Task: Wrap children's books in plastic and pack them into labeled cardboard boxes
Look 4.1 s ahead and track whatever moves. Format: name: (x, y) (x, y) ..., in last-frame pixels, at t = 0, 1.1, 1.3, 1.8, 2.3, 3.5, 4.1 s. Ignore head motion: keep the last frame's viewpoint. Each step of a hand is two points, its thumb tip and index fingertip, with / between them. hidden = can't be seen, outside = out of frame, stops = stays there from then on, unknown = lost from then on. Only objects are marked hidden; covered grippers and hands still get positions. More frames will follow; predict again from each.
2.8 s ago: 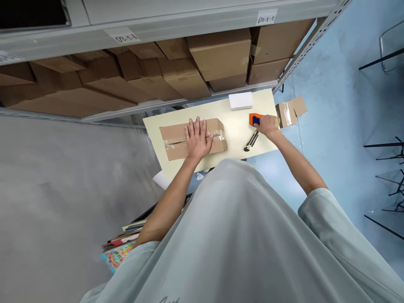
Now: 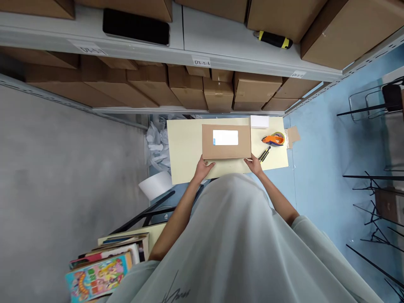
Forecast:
left hand: (215, 162)/(209, 149) (219, 153)/(212, 145) (212, 150)/(206, 142) (209, 150)/(205, 146) (209, 153)/(205, 149) (249, 127)/(249, 116) (251, 126)/(252, 117)
right hand: (243, 159)/(243, 152) (249, 151)/(247, 146) (254, 144)/(252, 140) (248, 142)/(246, 143) (244, 147)/(241, 147) (259, 129)/(258, 117) (258, 129)/(258, 118)

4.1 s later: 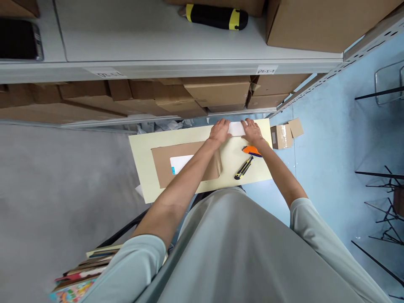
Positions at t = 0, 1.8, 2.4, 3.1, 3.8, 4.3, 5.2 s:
white label with yellow mark: (237, 128) (215, 129) (212, 126) (174, 187) (161, 206) (159, 215) (134, 230)
right hand: (240, 137)/(240, 123) (227, 124)/(228, 130) (227, 123)/(231, 128) (187, 178)/(199, 174) (182, 196)/(202, 193) (180, 203)/(201, 199) (169, 209)/(183, 197)

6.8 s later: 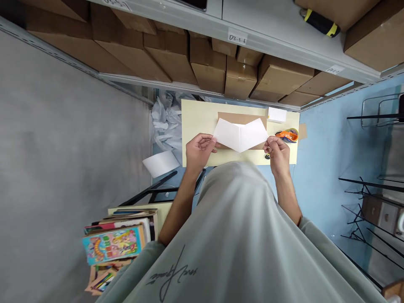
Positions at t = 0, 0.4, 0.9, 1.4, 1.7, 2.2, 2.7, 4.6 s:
white label with yellow mark: (254, 135) (241, 132) (228, 135) (230, 137) (242, 138) (271, 141) (283, 139) (249, 135)
white label backing paper: (227, 135) (178, 123) hidden hidden hidden hidden hidden hidden
left hand: (219, 139)/(211, 140) (168, 129)/(167, 130) (133, 115)/(132, 120) (174, 116)/(175, 117) (198, 122)/(200, 123) (249, 129)/(245, 133) (270, 140)/(270, 142) unknown
right hand: (267, 139)/(268, 142) (255, 135)/(258, 140) (238, 135)/(241, 141) (239, 135)/(241, 141) (251, 139)/(251, 144) (280, 140)/(276, 145) (287, 141)/(284, 145) (255, 133)/(254, 140)

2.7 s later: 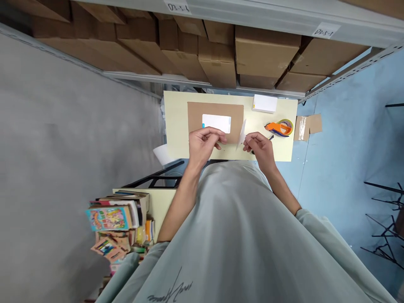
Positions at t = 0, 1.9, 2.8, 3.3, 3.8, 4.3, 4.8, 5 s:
white label with yellow mark: (242, 134) (183, 129) (217, 124) (212, 131) (209, 131) (206, 137) (210, 130) (215, 126)
right hand: (244, 136)/(246, 142) (183, 127)/(195, 135) (201, 147)/(209, 145) (224, 138)/(230, 139) (219, 138)/(228, 142) (217, 146)/(220, 149) (220, 137)/(225, 141) (226, 132)/(230, 136)

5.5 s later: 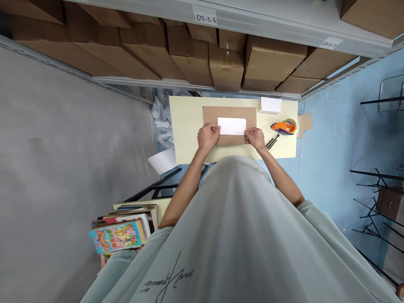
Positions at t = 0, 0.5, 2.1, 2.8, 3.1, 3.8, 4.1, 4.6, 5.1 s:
left hand: (219, 127)/(218, 130) (219, 127)/(219, 129) (219, 145)/(210, 135) (208, 128)/(205, 129) (213, 150)/(204, 134) (209, 130)/(208, 127) (211, 126)/(210, 128) (199, 139)/(207, 138) (206, 130)/(204, 126)

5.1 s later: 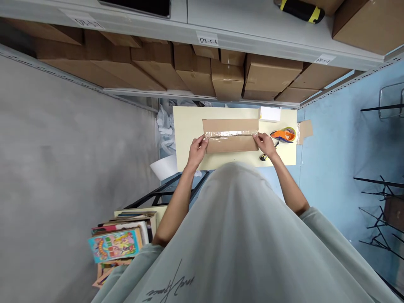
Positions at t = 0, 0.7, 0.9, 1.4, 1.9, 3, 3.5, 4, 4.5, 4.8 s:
orange and blue tape dispenser: (283, 135) (283, 135) (283, 135) (283, 134) (272, 136) (244, 157) (251, 157) (251, 137) (241, 131) (239, 131)
left hand: (208, 139)/(206, 135) (207, 136)/(206, 130) (208, 135)/(207, 131) (208, 131)/(207, 128) (236, 139)/(233, 125) (226, 149)/(225, 151) (214, 148)/(213, 151) (198, 136)/(197, 139) (198, 133)/(196, 135) (203, 133)/(200, 136)
right hand: (253, 134)/(254, 141) (258, 137)/(256, 133) (261, 134)/(259, 132) (281, 140)/(284, 136) (271, 148)/(273, 142) (245, 164)/(251, 157) (250, 160)/(263, 161) (248, 139)/(263, 140) (234, 134)/(251, 135) (231, 134)/(248, 134)

